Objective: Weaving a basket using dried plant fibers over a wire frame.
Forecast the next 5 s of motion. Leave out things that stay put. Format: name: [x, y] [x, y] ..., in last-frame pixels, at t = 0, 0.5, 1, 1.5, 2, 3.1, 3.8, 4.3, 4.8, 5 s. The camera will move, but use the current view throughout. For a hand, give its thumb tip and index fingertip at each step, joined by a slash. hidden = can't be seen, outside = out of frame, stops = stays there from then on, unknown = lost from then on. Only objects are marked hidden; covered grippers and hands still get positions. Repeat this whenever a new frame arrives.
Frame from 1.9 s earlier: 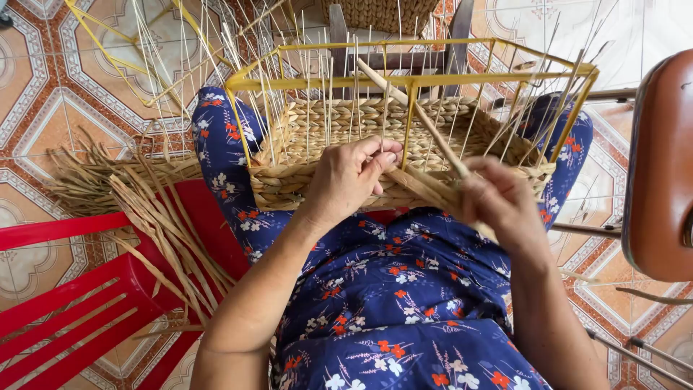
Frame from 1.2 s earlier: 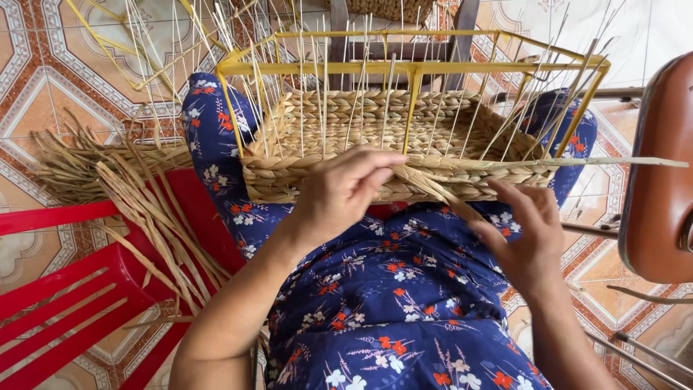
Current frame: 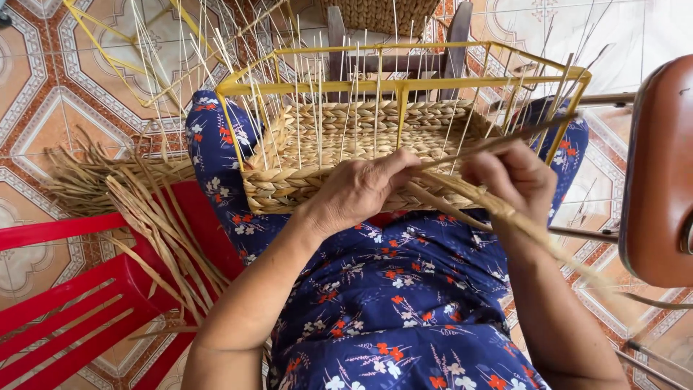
woven basket on yellow wire frame: [398, 139] [396, 136] [400, 136] [402, 135] [397, 135] [393, 131] [393, 134] [393, 133] [386, 130] [388, 129]
left hand: [403, 176]/[413, 165] [428, 174]/[440, 154] [422, 156]/[419, 152] [429, 163]/[419, 168] [429, 166]/[426, 165] [440, 152]/[434, 146] [443, 171]/[440, 166] [445, 165]/[446, 155] [445, 156]/[448, 159] [427, 143]/[429, 136]
right hand: [470, 159]/[465, 162] [462, 189]/[485, 145] [441, 225]/[454, 202] [470, 176]/[470, 166] [452, 185]/[454, 179] [457, 214]/[465, 200] [466, 169]/[462, 148] [498, 183]/[482, 179] [499, 185]/[517, 179] [502, 184]/[521, 184]

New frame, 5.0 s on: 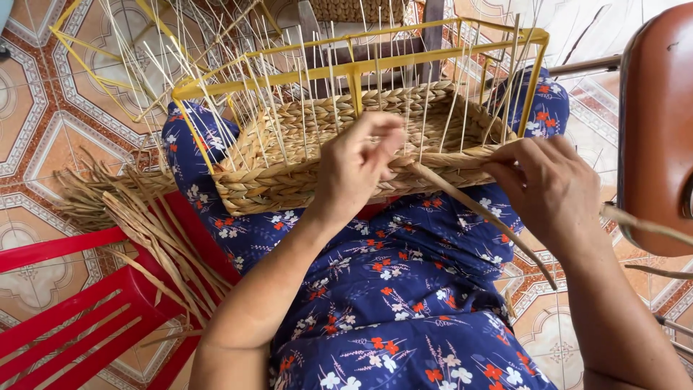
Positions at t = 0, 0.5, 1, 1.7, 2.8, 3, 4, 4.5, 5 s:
woven basket on yellow wire frame: [360, 125] [356, 125] [353, 124] [355, 123] [352, 123] stops
left hand: [399, 135]/[402, 127] [446, 174]/[445, 158] [419, 151]/[417, 145] [433, 142]/[437, 137] [446, 152]/[437, 143] [433, 161]/[441, 142] [450, 139]/[459, 135] [453, 175]/[459, 121] [461, 148]/[458, 140]
right hand: [484, 169]/[504, 168] [482, 175]/[482, 161] [447, 148]/[454, 145] [495, 166]/[514, 158] [468, 153]/[470, 115] [453, 136]/[461, 116] [487, 159]/[501, 154] [490, 194]/[500, 178] [479, 145]/[486, 134]

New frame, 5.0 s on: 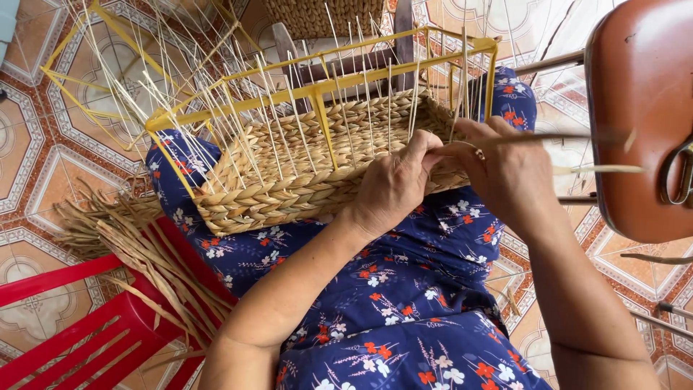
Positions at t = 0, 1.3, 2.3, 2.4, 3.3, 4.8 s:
left hand: [438, 153]/[435, 146] [444, 147]/[440, 119] [451, 132]/[449, 128] [456, 132]/[451, 133] [447, 134]/[449, 104] [472, 132]/[466, 124]
right hand: [459, 148]/[464, 136] [467, 179]/[479, 163] [511, 113]/[504, 118] [513, 127]/[505, 123] [517, 133]/[524, 126] [487, 102]/[478, 90]

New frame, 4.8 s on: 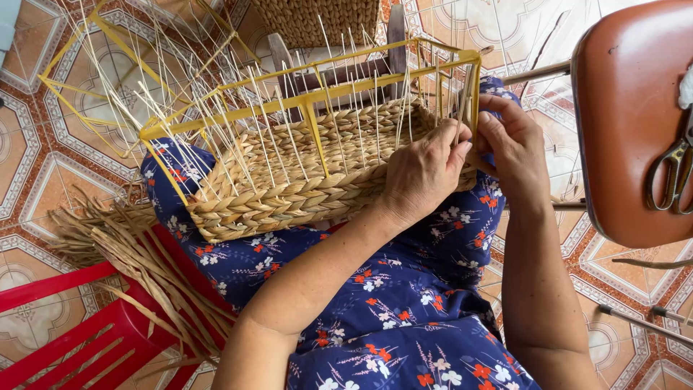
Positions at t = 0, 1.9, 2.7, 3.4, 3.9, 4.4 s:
woven basket on yellow wire frame: [321, 145] [308, 172] [304, 176] [298, 178] stops
long dried fiber strand: hidden hidden hidden [149, 261] [196, 228] [360, 234]
right hand: [483, 114]/[475, 103] [501, 117]/[506, 113] [518, 130]/[516, 140] [529, 135]/[525, 132] [430, 188]/[416, 179] [399, 182]/[391, 178]

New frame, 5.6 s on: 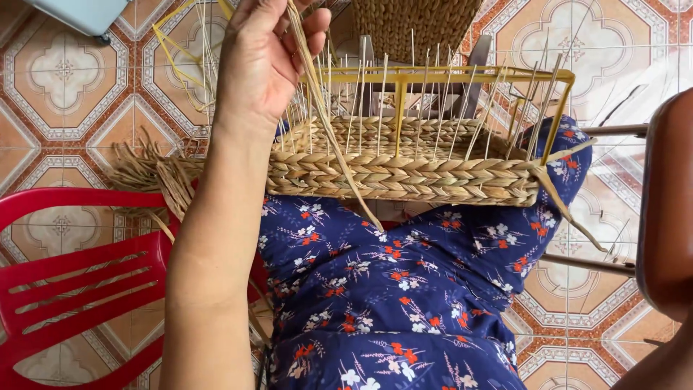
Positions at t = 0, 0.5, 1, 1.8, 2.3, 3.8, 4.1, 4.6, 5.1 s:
long dried fiber strand: [323, 114] [309, 90] [345, 52] [448, 166] [418, 173] hidden [665, 237] [677, 208] [674, 202]
brass-handled metal scissors: hidden hidden hidden [554, 202] [678, 203] outside stops
left hand: outside [294, 4]/outside [345, 56]/[344, 56] [427, 180]/[430, 169] [425, 161]/[436, 175] [536, 157]/[523, 162] [529, 157]/[525, 168] [523, 150]/[514, 172] [532, 156]/[531, 166]

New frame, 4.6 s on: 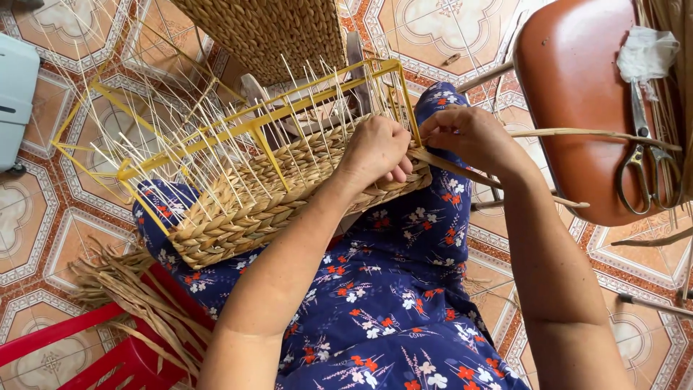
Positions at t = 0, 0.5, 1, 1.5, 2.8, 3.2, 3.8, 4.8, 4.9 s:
woven basket on yellow wire frame: [284, 168] [281, 166] [281, 167] [257, 119] [238, 235] [229, 234] [232, 230] [248, 226] [256, 219]
long dried fiber strand: [547, 132] [543, 128] [550, 133] [425, 31] [326, 352] [312, 359] [320, 356] [342, 224] [353, 239]
left hand: [402, 134]/[404, 157] [412, 137]/[418, 145] [427, 132]/[414, 140] [277, 49]/[276, 82] [227, 276]/[216, 274] [213, 275]/[205, 272] [218, 262]/[225, 255] [246, 271]/[227, 267] [242, 272]/[227, 266]
right hand: [429, 141]/[424, 137] [443, 173]/[443, 166] [425, 125]/[422, 108] [460, 101]/[455, 84] [284, 283]/[262, 273] [253, 282]/[239, 275] [292, 262]/[275, 252] [292, 246]/[258, 219] [283, 247]/[253, 216]

